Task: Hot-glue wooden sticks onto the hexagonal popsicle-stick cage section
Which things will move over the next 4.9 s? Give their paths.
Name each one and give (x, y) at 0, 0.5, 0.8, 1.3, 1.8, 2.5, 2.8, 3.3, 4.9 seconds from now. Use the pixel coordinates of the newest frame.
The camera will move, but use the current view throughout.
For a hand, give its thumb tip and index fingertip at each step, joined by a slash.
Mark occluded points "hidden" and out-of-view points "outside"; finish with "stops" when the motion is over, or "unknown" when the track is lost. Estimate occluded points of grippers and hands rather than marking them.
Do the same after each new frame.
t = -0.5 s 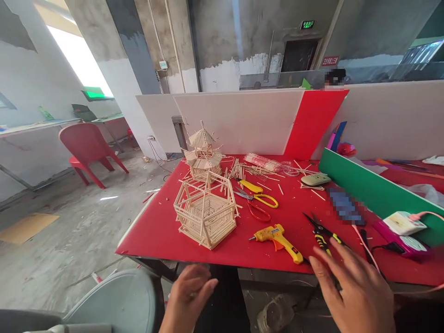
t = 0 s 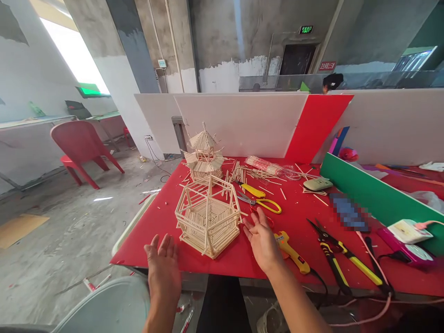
yellow hot glue gun: (289, 249) (289, 249) (289, 249) (289, 249) (289, 249) (289, 249) (288, 249) (311, 234) (313, 234)
black and yellow pliers: (336, 253) (336, 253) (336, 253) (336, 253) (331, 242) (308, 195) (303, 199) stops
yellow-handled scissors: (260, 198) (260, 198) (260, 198) (260, 198) (260, 198) (258, 192) (256, 188) stops
left hand: (146, 244)/(160, 234) (150, 232)/(163, 226) (146, 228)/(160, 222) (151, 259)/(165, 249) (196, 272)/(200, 275) (272, 216)/(267, 208) (283, 221)/(280, 218) (193, 284)/(194, 278) (166, 232)/(173, 225)

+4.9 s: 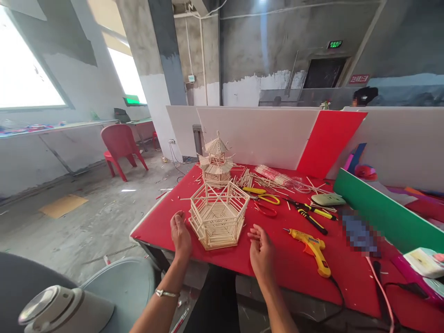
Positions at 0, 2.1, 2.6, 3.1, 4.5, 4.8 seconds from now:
right hand: (256, 242)/(254, 227) (265, 236)/(263, 230) (256, 230)/(252, 228) (258, 241)/(252, 235) (233, 184)/(233, 179) (251, 164)/(248, 163)

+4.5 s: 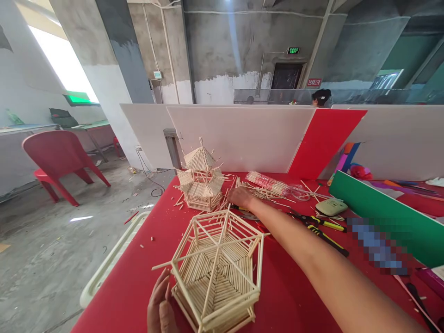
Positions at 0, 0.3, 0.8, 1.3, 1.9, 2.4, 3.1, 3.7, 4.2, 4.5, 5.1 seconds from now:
hexagonal wooden stick cage: (217, 270) (217, 270) (217, 270) (220, 268) (221, 279) stops
thin wooden stick: hidden hidden hidden hidden (303, 263) outside outside outside (239, 324) (240, 325) (241, 321)
left hand: (168, 305)/(165, 281) (164, 301)/(166, 281) (162, 312)/(163, 290) outside/(180, 332) outside outside outside outside (151, 311)/(162, 297) (161, 296)/(177, 290) (168, 295)/(179, 292)
right hand: (228, 204)/(226, 197) (251, 180)/(246, 177) (295, 212)/(296, 221) (251, 244)/(248, 243) (320, 305)/(294, 282) outside outside outside outside/(250, 315) outside/(249, 315) outside/(247, 312)

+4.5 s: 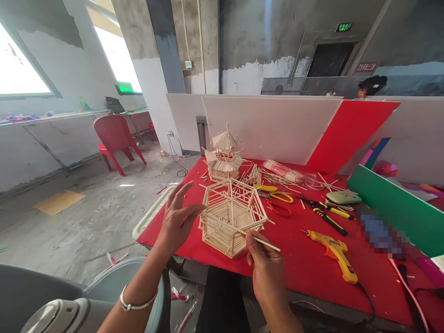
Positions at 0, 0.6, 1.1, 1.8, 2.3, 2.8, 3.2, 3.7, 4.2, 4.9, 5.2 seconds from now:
thin wooden stick: (241, 231) (242, 231) (233, 225) (226, 223) (225, 225) (226, 225) (225, 225) (223, 229) (228, 231) stops
left hand: (197, 208)/(205, 209) (201, 209)/(207, 212) (201, 209)/(207, 212) (193, 213)/(205, 208) (189, 216)/(203, 212) (189, 216)/(205, 212) (190, 216)/(204, 212) (202, 243)/(212, 229) (215, 244)/(223, 230) stops
right hand: (249, 236)/(248, 233) (248, 235)/(247, 232) (243, 243)/(239, 232) (242, 232)/(234, 230) (241, 233)/(235, 230) (240, 234)/(235, 231) stops

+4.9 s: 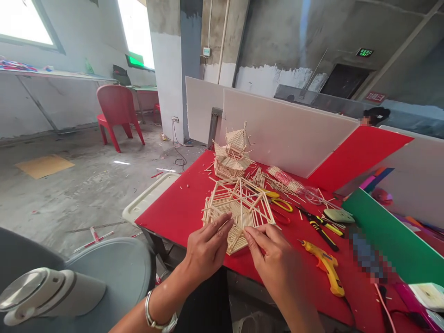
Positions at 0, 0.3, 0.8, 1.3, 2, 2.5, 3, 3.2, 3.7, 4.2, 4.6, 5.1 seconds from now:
black and yellow pliers: (320, 226) (320, 226) (320, 226) (320, 226) (320, 226) (320, 226) (320, 217) (313, 218) (336, 219) (297, 274) (287, 277) (281, 276)
thin wooden stick: (239, 228) (239, 228) (240, 228) (239, 228) (299, 287) (316, 290) (308, 245) (310, 237) (309, 230) (319, 239) (323, 248) (329, 270)
left hand: (222, 238)/(235, 223) (223, 237)/(235, 223) (223, 236)/(235, 223) (229, 233)/(237, 222) (291, 288)/(299, 293) (319, 295)/(318, 300) (310, 258)/(294, 258) (312, 248)/(297, 251) (310, 244)/(297, 246) (320, 257)/(305, 255) (318, 269)/(307, 272) (314, 279)/(305, 302)
right hand: (248, 235)/(244, 229) (248, 234)/(244, 229) (250, 234)/(244, 228) (250, 233)/(244, 228) (314, 293)/(300, 289) (329, 294)/(314, 288) (341, 232)/(339, 222) (325, 224)/(329, 220) (344, 226)/(337, 221) (324, 330)/(304, 274) outside/(304, 274) outside/(297, 269)

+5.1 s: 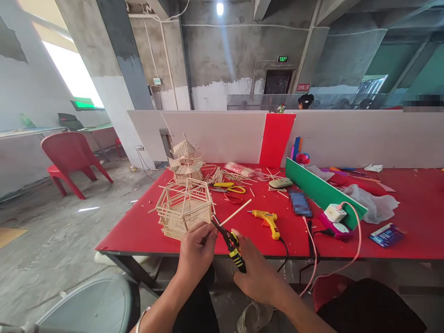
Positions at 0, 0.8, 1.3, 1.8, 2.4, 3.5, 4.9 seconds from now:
yellow hot glue gun: (268, 220) (268, 220) (268, 220) (268, 220) (268, 220) (265, 218) (188, 196)
black and yellow pliers: (232, 246) (235, 247) (237, 249) (234, 255) (240, 253) (226, 225) (226, 225)
thin wooden stick: (228, 219) (228, 220) (228, 222) (226, 224) (214, 232) hidden (136, 211)
left hand: (216, 228)/(214, 245) (219, 228)/(215, 244) (221, 230)/(213, 245) (219, 231)/(214, 244) (218, 232)/(217, 240) (167, 223)/(175, 216) (131, 213)/(132, 213)
right hand: (239, 275)/(233, 233) (241, 272)/(232, 252) (243, 275)/(234, 246) (244, 291)/(231, 270) (252, 285)/(236, 269) (263, 222)/(267, 221) (183, 203)/(192, 197)

